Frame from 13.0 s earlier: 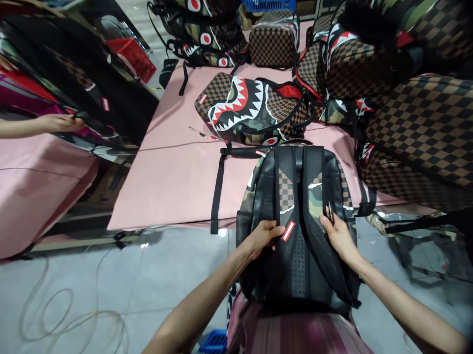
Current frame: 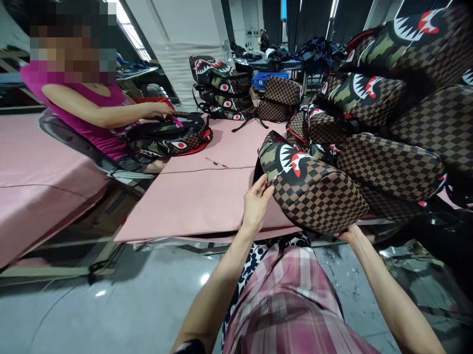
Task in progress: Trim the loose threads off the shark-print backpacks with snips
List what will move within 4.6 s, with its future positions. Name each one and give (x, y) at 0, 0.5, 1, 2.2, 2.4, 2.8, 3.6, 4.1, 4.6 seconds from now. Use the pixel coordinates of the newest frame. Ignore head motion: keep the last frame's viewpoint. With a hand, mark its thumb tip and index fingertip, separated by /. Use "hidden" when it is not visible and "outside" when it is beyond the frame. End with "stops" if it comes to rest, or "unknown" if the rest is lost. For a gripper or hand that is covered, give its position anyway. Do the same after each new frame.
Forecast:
checkered shark-print backpack: (310, 187) (320, 182) (335, 172) (349, 171) (350, 169) (350, 171) (350, 170) (351, 170) (342, 168)
small black thread snips: hidden hidden (395, 235) (403, 195) (396, 189) (380, 183) (379, 179) (378, 182) (390, 186)
left hand: (273, 186)/(267, 174) (293, 177)/(295, 161) (346, 167)/(355, 159) (361, 177)/(364, 180) (361, 178)/(363, 182) (360, 179)/(361, 182) (361, 177)/(361, 182) (361, 178)/(362, 183) (346, 184)/(351, 180)

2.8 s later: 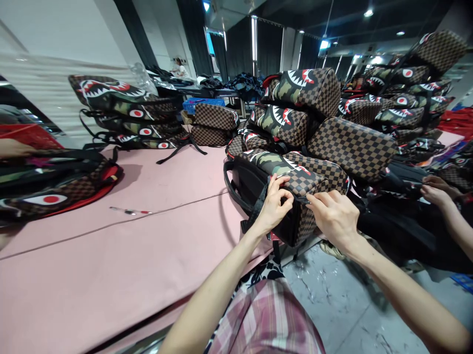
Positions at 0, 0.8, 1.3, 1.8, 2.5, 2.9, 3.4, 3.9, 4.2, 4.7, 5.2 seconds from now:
small black thread snips: (305, 201) (303, 197) (303, 200) (313, 200) (308, 201) (301, 214) (314, 227) (308, 227) (334, 209) (334, 190) (345, 217)
left hand: (291, 199)/(292, 202) (290, 198)/(292, 202) (290, 199)/(292, 203) (279, 208)/(283, 203) (292, 201)/(296, 202) (280, 230)/(281, 230) (293, 248)/(289, 251) (280, 223)/(278, 226) (255, 233)/(254, 234) (299, 246)/(301, 252) (292, 256)/(295, 259)
right hand: (310, 203)/(308, 196) (311, 199)/(308, 196) (309, 203)/(306, 196) (319, 205)/(317, 199) (314, 204)/(312, 198) (306, 215)/(305, 210) (319, 231)/(317, 222) (313, 234)/(311, 225) (319, 206)/(325, 192) (323, 190)/(324, 184) (328, 219)/(323, 213)

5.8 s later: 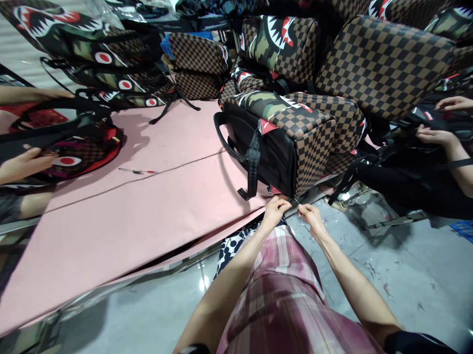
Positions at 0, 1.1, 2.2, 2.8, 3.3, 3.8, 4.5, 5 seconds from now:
checkered shark-print backpack: (279, 144) (279, 144) (279, 143) (279, 144) (279, 144) (279, 136) (253, 191) (237, 223)
small black thread snips: (299, 205) (295, 205) (296, 206) (296, 207) (297, 207) (328, 215) (317, 203) (289, 228)
left hand: (289, 205)/(291, 207) (288, 207)/(290, 210) (288, 207)/(290, 210) (290, 207)/(291, 212) (289, 207)/(291, 212) (308, 188)/(314, 183) unknown
right hand: (297, 205)/(299, 214) (294, 204)/(297, 210) (295, 205)/(297, 212) (295, 205)/(298, 211) (295, 205)/(297, 210) (324, 210)/(325, 214) (309, 198)/(306, 196) (281, 227)/(276, 221)

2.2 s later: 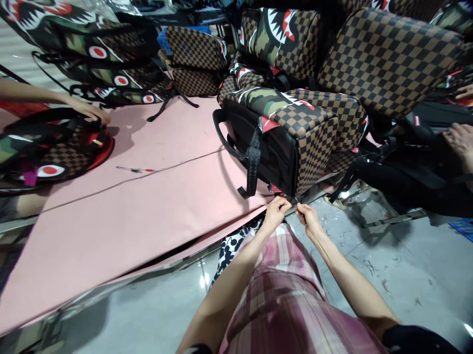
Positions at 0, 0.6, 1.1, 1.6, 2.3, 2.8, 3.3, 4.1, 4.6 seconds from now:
checkered shark-print backpack: (279, 141) (279, 141) (279, 141) (279, 134) (253, 189) (237, 221) (240, 232) (243, 233) (232, 228)
small black thread snips: (297, 205) (297, 205) (298, 205) (329, 213) (317, 201) (290, 227) (251, 216) (251, 159) (247, 156)
left hand: (289, 205)/(291, 209) (291, 206)/(292, 210) (290, 206)/(292, 211) (310, 187)/(316, 182) unknown
right hand: (296, 204)/(298, 210) (296, 203)/(299, 210) (296, 203)/(298, 209) (325, 209)/(326, 213) (310, 196)/(307, 194) (282, 226)/(277, 219) (257, 206)/(251, 208) (242, 167)/(246, 170) (235, 164)/(245, 168)

